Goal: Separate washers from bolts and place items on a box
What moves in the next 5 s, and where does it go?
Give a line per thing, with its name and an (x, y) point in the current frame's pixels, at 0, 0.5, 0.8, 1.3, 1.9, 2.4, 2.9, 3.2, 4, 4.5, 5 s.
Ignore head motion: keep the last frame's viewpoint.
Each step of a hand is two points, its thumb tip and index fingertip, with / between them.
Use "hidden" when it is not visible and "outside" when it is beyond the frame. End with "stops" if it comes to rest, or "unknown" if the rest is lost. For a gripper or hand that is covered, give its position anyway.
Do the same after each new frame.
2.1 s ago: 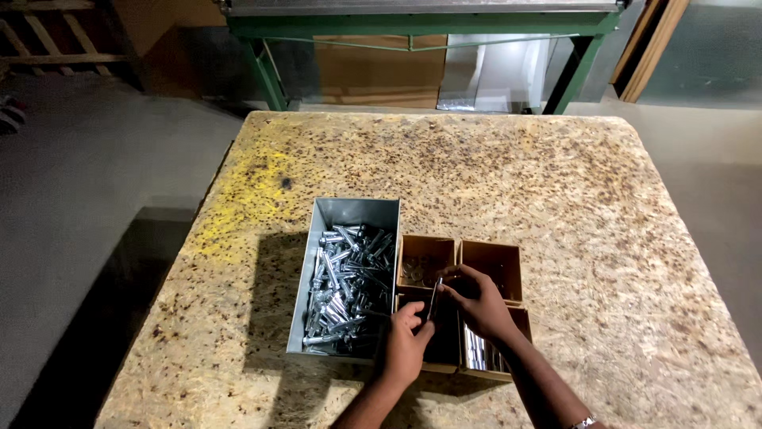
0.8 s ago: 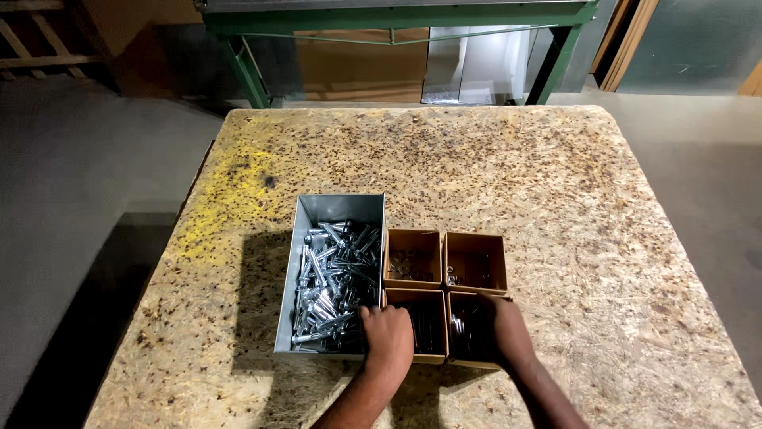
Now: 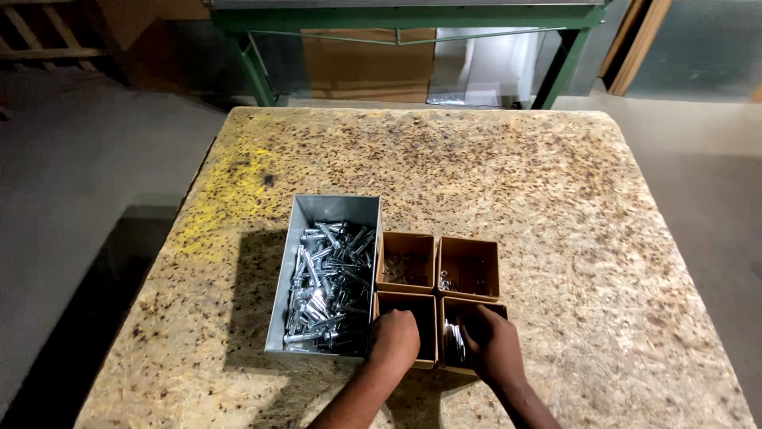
steel anchor bolt: hidden hidden hidden (337, 253) (445, 302) (446, 290) (434, 306) (439, 310) (437, 306) (431, 306) (433, 297)
left hand: (398, 339)/(403, 347) (345, 282)/(347, 284) (307, 286)/(307, 272) (341, 268)/(339, 267) (442, 310)/(452, 307) (438, 309)/(443, 288) (425, 308)/(426, 304) (435, 320)/(429, 312) (433, 316)/(426, 312) (423, 317)/(422, 311) (425, 309)/(426, 301)
right hand: (460, 323)/(460, 325) (454, 339)/(451, 333) (460, 343)/(449, 327) (458, 343)/(453, 320) (445, 310)/(441, 301) (448, 295)/(449, 288) (451, 298)/(445, 300) (457, 299)/(453, 298) (456, 290)/(451, 280) (440, 285)/(442, 287) (442, 277)/(448, 280)

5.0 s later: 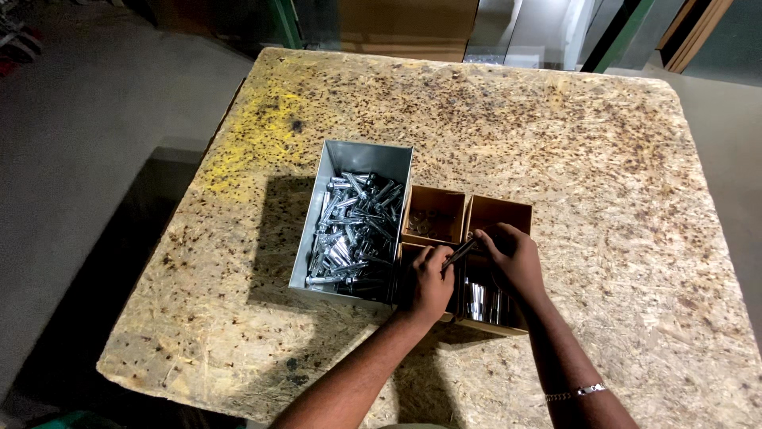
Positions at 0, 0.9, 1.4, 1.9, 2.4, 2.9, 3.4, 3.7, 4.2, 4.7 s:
steel anchor bolt: (460, 253) (462, 256) (463, 251) (461, 252) (463, 250) (462, 252) (463, 252) (442, 242) (435, 243) (453, 271)
left hand: (449, 264)/(451, 256) (450, 268)/(453, 260) (464, 262)/(458, 258) (462, 261)/(455, 259) (464, 262)/(455, 260) (464, 260)/(456, 259) (463, 260)/(458, 259) (443, 254)/(441, 255) (439, 259)/(434, 260) (453, 284)/(454, 275)
right hand: (471, 233)/(478, 236) (480, 234)/(476, 230) (483, 231)/(480, 231) (480, 228)/(477, 232) (480, 237)/(475, 229) (486, 226)/(481, 229) (478, 233)/(474, 232) (474, 214)/(477, 219) (459, 225)/(454, 224) (471, 240)/(469, 238)

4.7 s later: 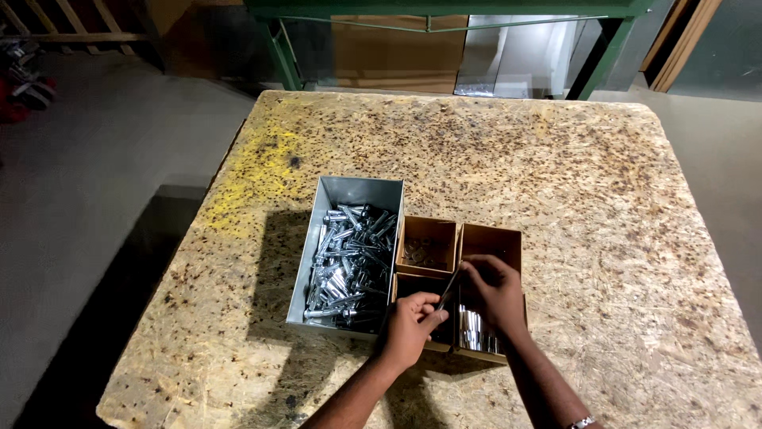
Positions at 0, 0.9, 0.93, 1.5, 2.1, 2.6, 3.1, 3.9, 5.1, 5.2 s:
steel anchor bolt: (444, 298) (427, 285) (424, 284) hidden hidden hidden hidden hidden hidden hidden
steel anchor bolt: hidden hidden hidden hidden hidden hidden (367, 254) (461, 270) (454, 275) (455, 275)
left hand: (445, 311)/(445, 302) (424, 301)/(424, 301) (422, 300)/(422, 301) (410, 314)/(420, 317) (385, 261)/(383, 275) (362, 263)/(365, 246) (365, 260)/(356, 257) (457, 278)/(445, 278) (444, 289)/(444, 279) (444, 289)/(444, 279)
right hand: (460, 266)/(458, 265) (481, 308)/(472, 313) (484, 307)/(475, 316) (482, 324)/(474, 296) (482, 320)/(471, 303) (484, 328)/(472, 302) (471, 317)/(468, 300) (487, 259)/(484, 259) (472, 259)/(468, 265) (473, 263)/(466, 254)

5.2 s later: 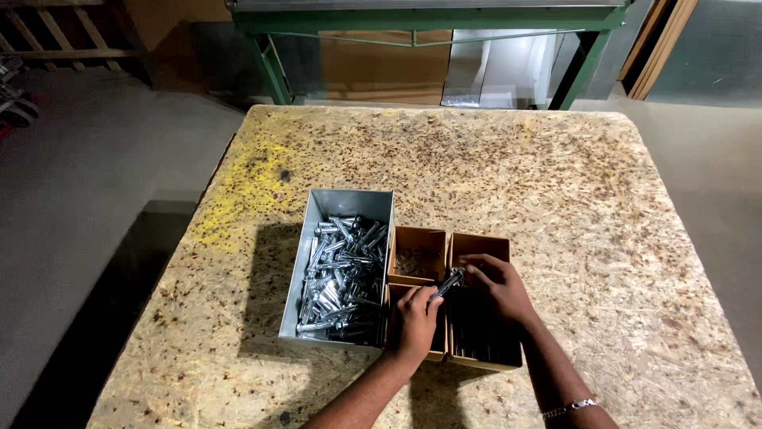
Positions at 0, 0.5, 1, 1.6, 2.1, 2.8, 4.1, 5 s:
left hand: (436, 298)/(436, 289) (438, 299)/(436, 289) (437, 298)/(436, 290) (437, 299)/(436, 292) (438, 300)/(437, 292) (438, 299)/(438, 293) (438, 300)/(436, 291) (422, 308)/(430, 304)
right hand: (464, 271)/(458, 263) (461, 266)/(461, 272) (468, 262)/(461, 267) (465, 263)/(464, 275) (466, 265)/(460, 262) (465, 267)/(461, 262) (457, 274)/(455, 271) (443, 252)/(440, 241)

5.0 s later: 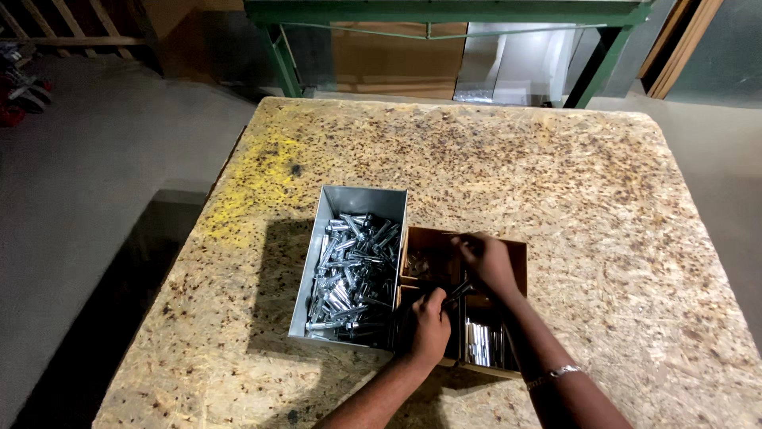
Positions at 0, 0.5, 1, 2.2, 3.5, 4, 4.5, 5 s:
steel anchor bolt: (456, 292) (450, 303) (416, 319) hidden hidden hidden hidden hidden
steel bolt sleeve: hidden (457, 294) (494, 298) hidden hidden hidden hidden hidden
steel anchor bolt: hidden hidden hidden hidden (357, 276) (447, 290) (460, 290) (458, 291)
left hand: (433, 313)/(441, 309) (449, 309)/(451, 296) (412, 334)/(407, 339) (348, 286)/(350, 282) (350, 275)/(350, 275) (429, 297)/(430, 289) (450, 303)/(450, 295) (454, 301)/(453, 301)
right hand: (455, 255)/(452, 244) (466, 281)/(466, 272) (507, 281)/(510, 275) (472, 330)/(472, 328) (465, 323)/(467, 323) (476, 281)/(467, 282) (477, 270)/(477, 273) (479, 266)/(484, 278)

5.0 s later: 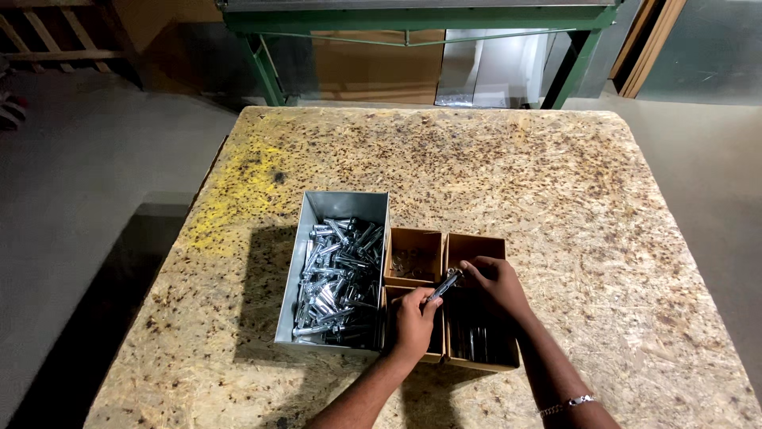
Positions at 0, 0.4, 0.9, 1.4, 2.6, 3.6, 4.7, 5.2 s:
steel anchor bolt: (443, 287) (445, 288) (445, 286) (442, 288) (443, 289) (444, 289) (433, 293) (400, 292)
left hand: (439, 297)/(439, 298) (439, 301)/(439, 300) (437, 302)/(437, 298) (438, 301)/(437, 300) (437, 300)/(437, 297) (437, 302)/(437, 299) (430, 307)/(427, 299) (401, 305)/(401, 306)
right hand: (462, 262)/(467, 274) (466, 270)/(456, 262) (461, 267)/(460, 272) (462, 262)/(460, 272) (462, 262)/(465, 272) (465, 265)/(461, 263) (446, 268)/(450, 269) (417, 256)/(418, 253)

